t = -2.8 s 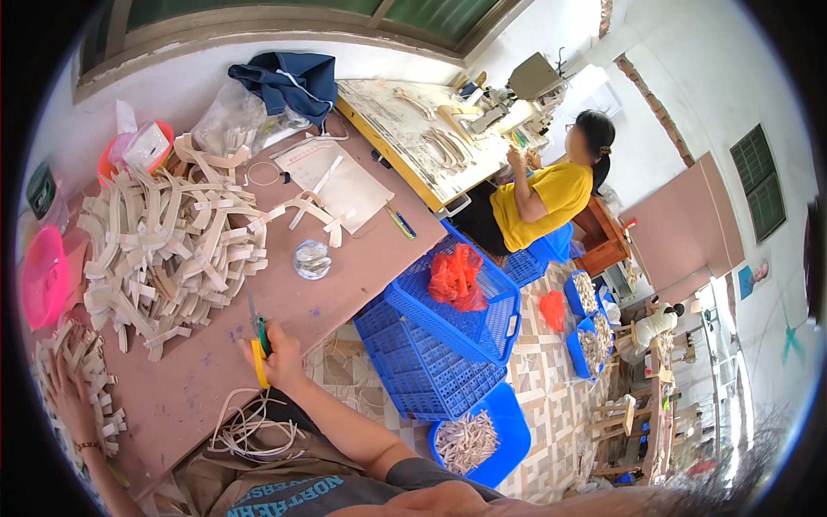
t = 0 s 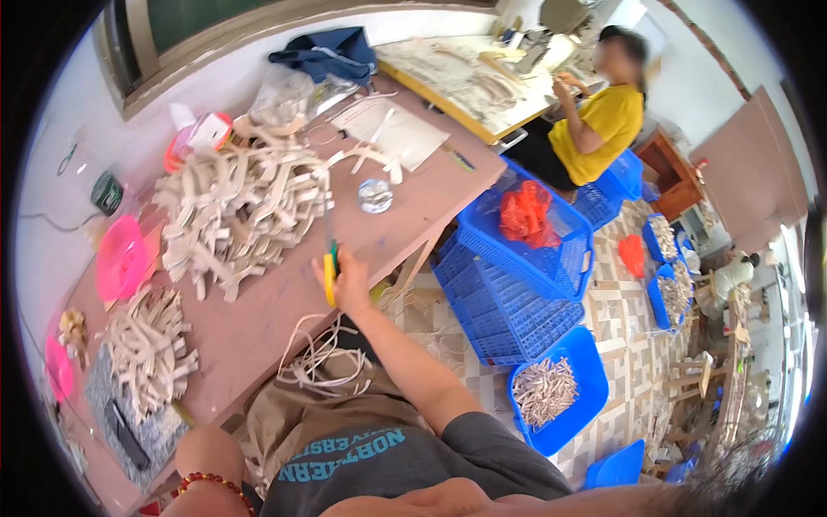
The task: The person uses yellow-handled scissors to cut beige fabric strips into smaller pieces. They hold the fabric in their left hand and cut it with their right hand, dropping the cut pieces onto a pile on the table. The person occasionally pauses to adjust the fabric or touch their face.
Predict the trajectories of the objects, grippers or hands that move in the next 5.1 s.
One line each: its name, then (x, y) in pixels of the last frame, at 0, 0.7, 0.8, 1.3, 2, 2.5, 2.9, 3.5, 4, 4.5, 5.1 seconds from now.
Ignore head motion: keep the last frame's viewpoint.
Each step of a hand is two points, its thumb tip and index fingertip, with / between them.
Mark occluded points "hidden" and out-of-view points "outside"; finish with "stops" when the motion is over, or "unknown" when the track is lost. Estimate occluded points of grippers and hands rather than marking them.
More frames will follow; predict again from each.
yellow and green handled scissors: (331, 256) (331, 259) (332, 260) (331, 259) (333, 260) (332, 256) (336, 249) (315, 267) (293, 265) (293, 264) (288, 270)
right hand: (318, 263)/(336, 264) (316, 268)/(333, 264) (316, 268)/(335, 264) (316, 267)/(335, 264) (318, 268)/(334, 265) (318, 268)/(334, 266) (321, 266)/(336, 265) (311, 276)/(322, 261) (302, 281)/(309, 265) (299, 283)/(307, 265) (295, 287)/(304, 270)

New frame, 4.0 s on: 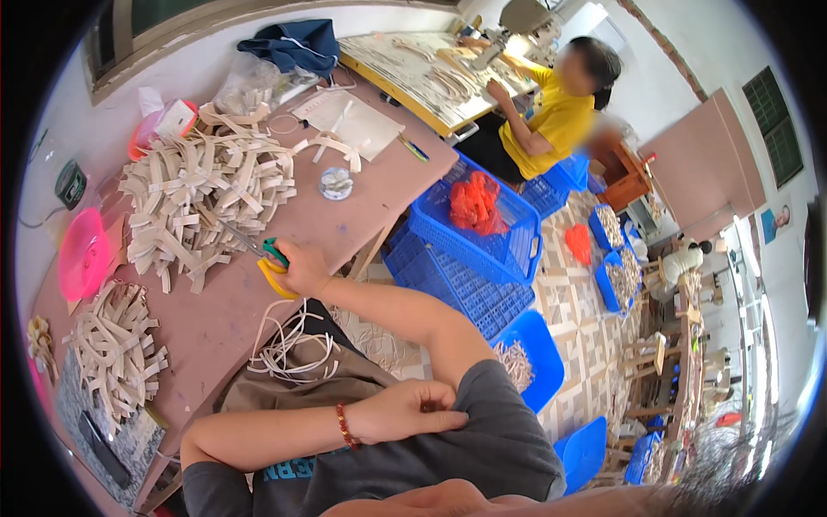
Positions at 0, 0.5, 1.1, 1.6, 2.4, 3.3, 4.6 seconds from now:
yellow and green handled scissors: (261, 251) (261, 249) (257, 255) (254, 254) (243, 253) (258, 254) (253, 254)
left hand: (455, 415)/(453, 410) (433, 400)/(453, 354) (443, 367)/(457, 356) (378, 377)/(411, 339) (390, 432)/(433, 378) (405, 341)/(420, 307) (411, 340)/(425, 315)

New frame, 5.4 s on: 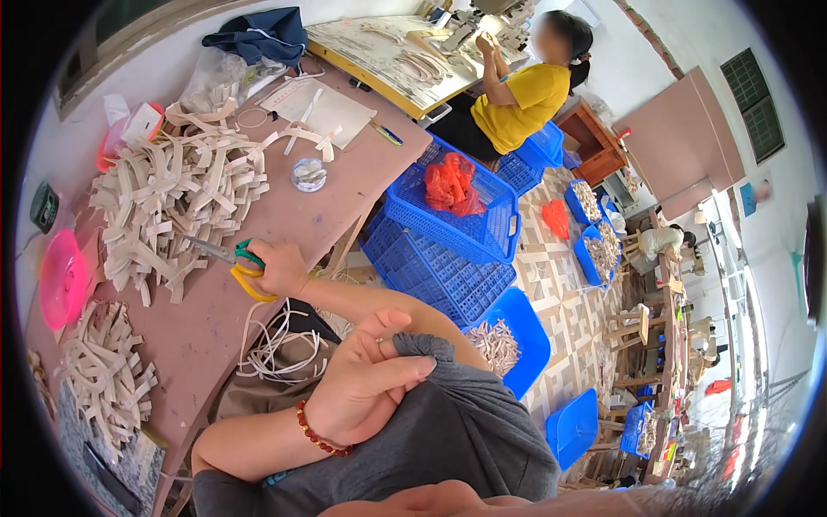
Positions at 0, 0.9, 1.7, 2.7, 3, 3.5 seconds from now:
left hand: (424, 363)/(412, 313) (308, 387)/(362, 380) (358, 363)/(395, 353) (427, 375)/(416, 334) (412, 340)/(423, 330) (451, 397)/(447, 364)

